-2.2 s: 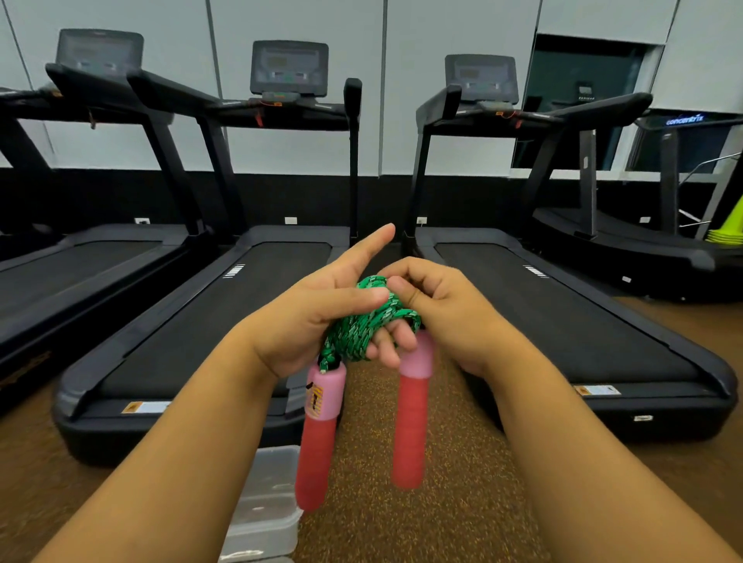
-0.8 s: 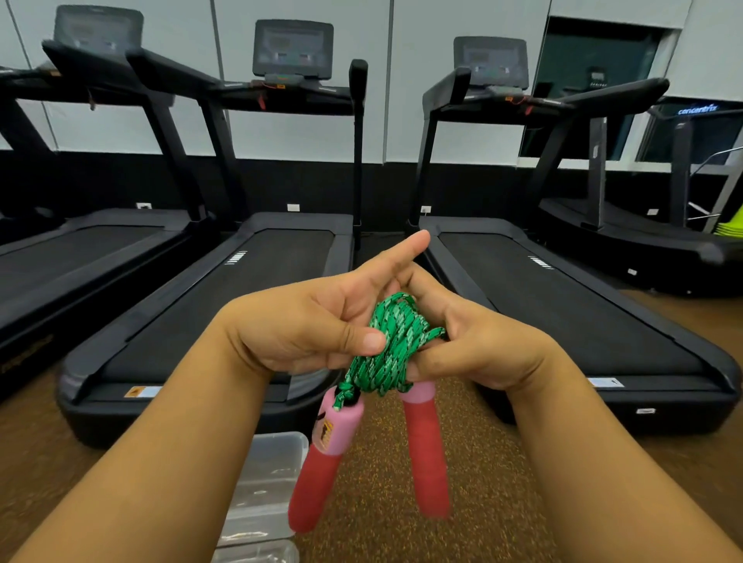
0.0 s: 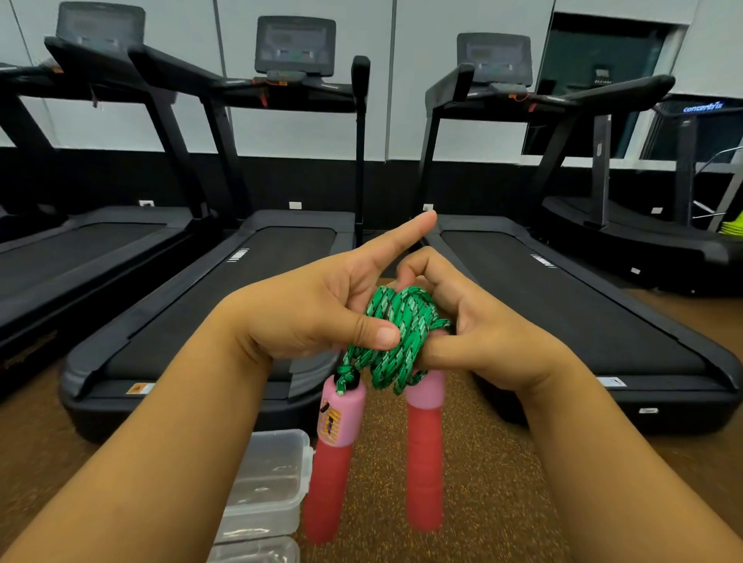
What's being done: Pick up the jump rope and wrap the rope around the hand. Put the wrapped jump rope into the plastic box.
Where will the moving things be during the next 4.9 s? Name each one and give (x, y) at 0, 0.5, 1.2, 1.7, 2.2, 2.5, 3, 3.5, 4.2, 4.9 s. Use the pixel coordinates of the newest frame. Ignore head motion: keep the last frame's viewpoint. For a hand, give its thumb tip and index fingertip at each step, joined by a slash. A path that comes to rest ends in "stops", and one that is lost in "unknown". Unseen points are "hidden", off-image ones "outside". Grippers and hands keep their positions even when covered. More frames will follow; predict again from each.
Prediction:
green jump rope with red and pink handles: (401, 348) (414, 358) (417, 364) (410, 352) (384, 333) (367, 363) (365, 400) (367, 432) (386, 416) (379, 521)
clear plastic box: (264, 482) (264, 482) (264, 482) (264, 482) (264, 482) (264, 482) (264, 482) (265, 441) (346, 474) (386, 546)
left hand: (398, 348)/(441, 231) (407, 364)/(453, 237) (418, 376)/(462, 239) (421, 342)/(422, 209) (402, 356)/(383, 256) (362, 354)/(348, 299) (276, 446)/(270, 441) (277, 498)/(277, 501) (323, 517)/(324, 510) (364, 560)/(361, 489)
right hand: (405, 352)/(398, 298) (411, 363)/(399, 303) (412, 373)/(406, 317) (411, 344)/(407, 305) (386, 329)/(388, 311) (371, 355)/(374, 341) (372, 391)/(373, 380) (376, 428)/(376, 414) (393, 411)/(395, 398) (386, 514)/(380, 496)

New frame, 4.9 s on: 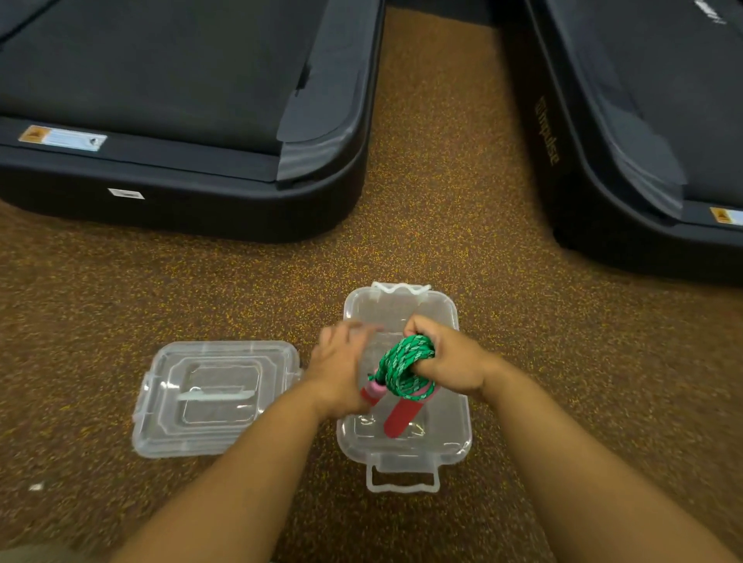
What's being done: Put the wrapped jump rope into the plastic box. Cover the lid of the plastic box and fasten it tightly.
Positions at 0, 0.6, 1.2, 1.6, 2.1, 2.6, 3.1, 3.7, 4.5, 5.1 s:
green jump rope with red and pink handles: (404, 374) (407, 337) (392, 333) (397, 328) (405, 330) (398, 335) (372, 348) (379, 381) stops
clear plastic lid with handle: (217, 397) (217, 397) (217, 397) (217, 397) (217, 397) (217, 397) (217, 397) (217, 395) (395, 340) (452, 352)
left hand: (376, 402)/(379, 322) (410, 365)/(389, 322) (391, 381)/(379, 375) (380, 374)/(380, 362) (374, 362)/(373, 343) (380, 404)/(379, 371) (344, 338)/(334, 303) (235, 375)/(237, 376) (382, 327)/(376, 292) (352, 383)/(354, 389)
right hand: (414, 365)/(411, 347) (402, 347)/(408, 321) (382, 385)/(375, 381) (369, 373)/(360, 380) (399, 381)/(404, 379) (394, 404)/(405, 376) (369, 355)/(371, 326) (372, 384)/(367, 354) (425, 376)/(433, 346) (493, 374)/(505, 343)

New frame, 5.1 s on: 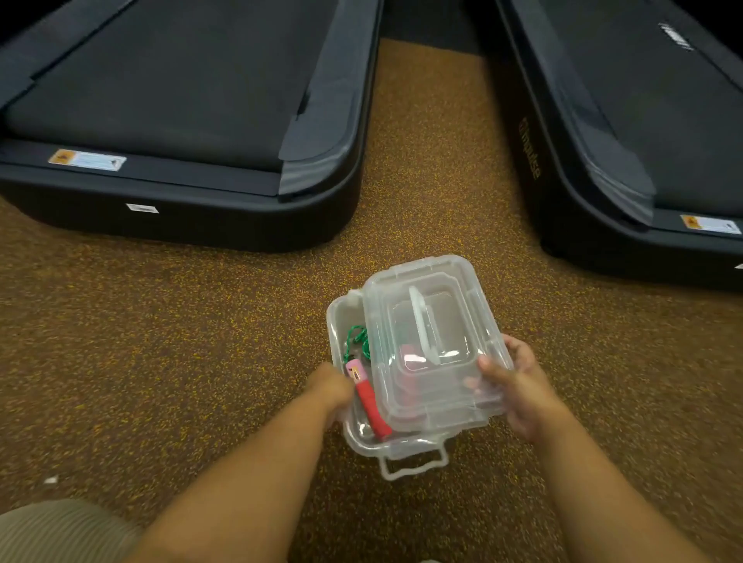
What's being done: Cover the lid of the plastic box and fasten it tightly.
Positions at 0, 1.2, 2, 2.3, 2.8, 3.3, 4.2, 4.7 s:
clear plastic box: (389, 377) (375, 379) (367, 380) (369, 381) (370, 380) stops
clear plastic lid with handle: (435, 342) (376, 367) stops
left hand: (347, 378)/(349, 384) (316, 351)/(290, 354) (304, 376)/(277, 382) (308, 388)/(276, 398) (308, 388)/(281, 386) (304, 386)/(290, 380) (301, 373)/(285, 374) (334, 350)/(334, 311)
right hand: (474, 363)/(486, 336) (418, 327)/(417, 308) (394, 367)/(414, 335) (418, 390)/(423, 346) (414, 391)/(484, 362) (418, 386)/(452, 372) (419, 385)/(455, 376) (430, 385)/(406, 321)

